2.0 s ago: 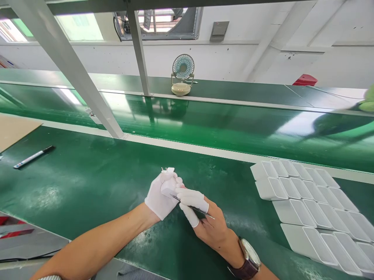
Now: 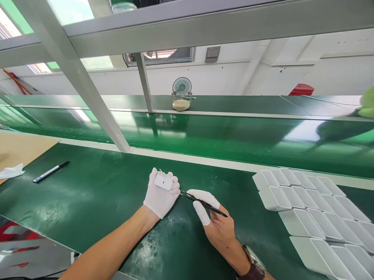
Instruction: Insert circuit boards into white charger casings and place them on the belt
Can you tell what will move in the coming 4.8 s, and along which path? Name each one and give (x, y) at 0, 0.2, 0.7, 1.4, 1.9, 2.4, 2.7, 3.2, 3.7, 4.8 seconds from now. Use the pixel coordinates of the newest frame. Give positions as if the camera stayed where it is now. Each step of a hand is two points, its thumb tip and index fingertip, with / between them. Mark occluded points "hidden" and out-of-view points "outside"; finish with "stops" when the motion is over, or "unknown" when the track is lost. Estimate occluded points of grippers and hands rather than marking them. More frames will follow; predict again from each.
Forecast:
white charger with plug cap: (164, 181) (164, 181) (171, 185) (182, 191) (182, 190) (182, 190) (182, 190) (182, 190) (183, 190) (193, 192)
black tweezers: (203, 203) (204, 204) (207, 204) (211, 235) (140, 191) (109, 172) (98, 165) (98, 161) (97, 166) (97, 166)
left hand: (157, 167)/(169, 173) (158, 167)/(170, 174) (176, 173)/(175, 174) (181, 194)/(182, 194) (109, 164)/(111, 161) (98, 158)/(100, 158) (94, 168)/(99, 162) (98, 164)/(102, 159) (185, 203)/(188, 177) (190, 204)/(190, 181)
right hand: (193, 203)/(191, 190) (194, 202)/(191, 192) (197, 201)/(194, 191) (200, 215)/(195, 211) (191, 210)/(191, 195) (195, 198)/(194, 180) (195, 199)/(193, 181) (195, 197)/(192, 179) (196, 200)/(192, 180) (196, 187)/(190, 187)

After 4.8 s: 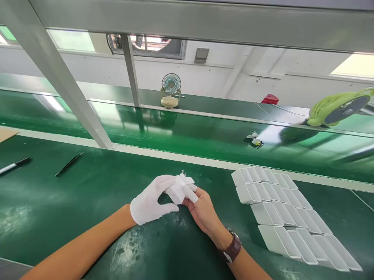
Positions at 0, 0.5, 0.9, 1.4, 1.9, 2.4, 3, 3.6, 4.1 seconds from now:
white charger with plug cap: (178, 191) (174, 195) (171, 195) (168, 197) (173, 197) (185, 215) (190, 205) (171, 170) (139, 129)
left hand: (175, 203)/(176, 180) (172, 202)/(174, 181) (170, 198)/(171, 182) (161, 184)/(166, 185) (165, 191)/(168, 186) (175, 215)/(169, 211) (173, 210)/(171, 206) (161, 165)/(158, 159) (150, 137)/(146, 136)
right hand: (182, 186)/(176, 185) (178, 188)/(166, 194) (178, 188)/(167, 195) (175, 190)/(167, 201) (179, 187)/(166, 199) (182, 186)/(175, 212) (186, 184)/(174, 197) (177, 199)/(178, 179) (167, 203)/(169, 190)

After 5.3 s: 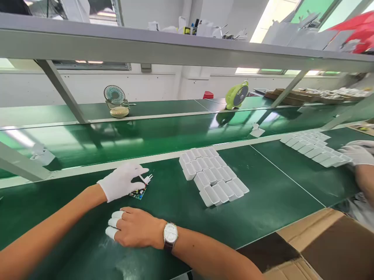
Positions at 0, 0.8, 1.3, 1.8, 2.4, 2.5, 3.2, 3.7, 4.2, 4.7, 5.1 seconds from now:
circuit board with plug cap: (139, 191) (135, 194) (134, 191) (133, 192) (129, 187) (131, 184) (121, 189) (117, 196) stops
white charger casing: (189, 171) (128, 157) (114, 189) (118, 189) (114, 192) (114, 192) (116, 195) (117, 199) stops
left hand: (143, 184)/(149, 173) (123, 162)/(124, 162) (110, 197)/(114, 183) (117, 200)/(115, 178) (117, 199)/(114, 178) (113, 200)/(113, 177) (118, 197)/(115, 184) (116, 199)/(118, 184) stops
right hand: (114, 233)/(115, 232) (144, 199)/(127, 185) (142, 194)/(132, 180) (142, 194)/(132, 182) (137, 191)/(130, 177) (138, 190)/(131, 174) (131, 195)/(122, 180) (130, 199)/(119, 186) (130, 201)/(119, 187) (128, 202)/(120, 187) (126, 203)/(117, 188)

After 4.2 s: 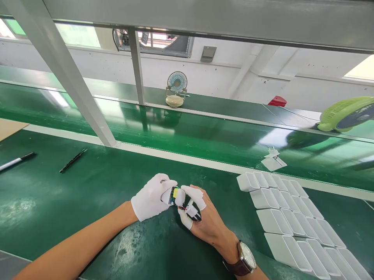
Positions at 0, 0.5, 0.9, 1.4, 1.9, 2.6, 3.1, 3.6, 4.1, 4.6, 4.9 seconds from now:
circuit board with plug cap: (178, 197) (177, 197) (177, 198) (174, 193) (168, 188) (168, 188) (172, 194) stops
white charger casing: (168, 195) (168, 196) (168, 196) (170, 193) (165, 188) (167, 190) (170, 192) stops
left hand: (166, 194)/(175, 184) (167, 194)/(176, 184) (168, 195)/(177, 183) (170, 196)/(175, 186) (169, 187)/(165, 184) (162, 188)/(162, 167) (167, 188)/(166, 183) stops
right hand: (186, 206)/(182, 188) (184, 207)/(182, 188) (182, 206)/(180, 188) (181, 207)/(184, 189) (180, 202)/(174, 188) (178, 198)/(169, 190) (174, 201)/(170, 186) stops

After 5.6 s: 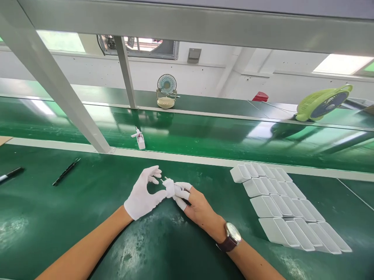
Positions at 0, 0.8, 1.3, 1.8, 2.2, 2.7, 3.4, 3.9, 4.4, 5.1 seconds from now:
white charger casing: (170, 189) (177, 194) (177, 196) (177, 185) (159, 163) (124, 137) (96, 129) stops
white charger casing: (240, 173) (240, 173) (240, 173) (240, 173) (240, 173) (240, 173) (242, 176) (183, 165) (162, 173) (163, 175)
left hand: (162, 190)/(157, 169) (174, 202)/(173, 182) (173, 202)/(172, 182) (173, 196)/(172, 186) (158, 174)/(152, 171) (137, 137)/(134, 140) (240, 182)/(245, 177) (189, 166)/(185, 168) (164, 179)/(164, 164) (166, 184)/(165, 165)
right hand: (177, 196)/(168, 191) (177, 191)/(169, 188) (177, 191)/(167, 188) (177, 197)/(170, 188) (176, 202)/(170, 193) (172, 211)/(168, 207) (172, 213)/(178, 212) (171, 214)/(173, 208) (188, 189)/(183, 185) (190, 172)/(191, 162)

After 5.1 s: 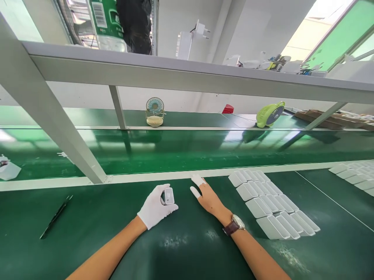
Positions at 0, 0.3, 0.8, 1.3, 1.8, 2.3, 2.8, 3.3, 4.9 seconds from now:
left hand: (174, 205)/(169, 186) (174, 205)/(167, 184) (164, 186)/(162, 184) (159, 183)/(160, 184) (165, 188)/(163, 182) (169, 206)/(167, 186) (169, 208)/(168, 187) (174, 210)/(167, 186) (169, 203)/(158, 181)
right hand: (192, 187)/(191, 177) (188, 194)/(182, 187) (192, 197)/(185, 191) (190, 199)/(185, 193) (189, 208)/(183, 198) (188, 216)/(182, 208) (187, 220)/(189, 223) (189, 222)/(181, 212) (191, 228)/(184, 207)

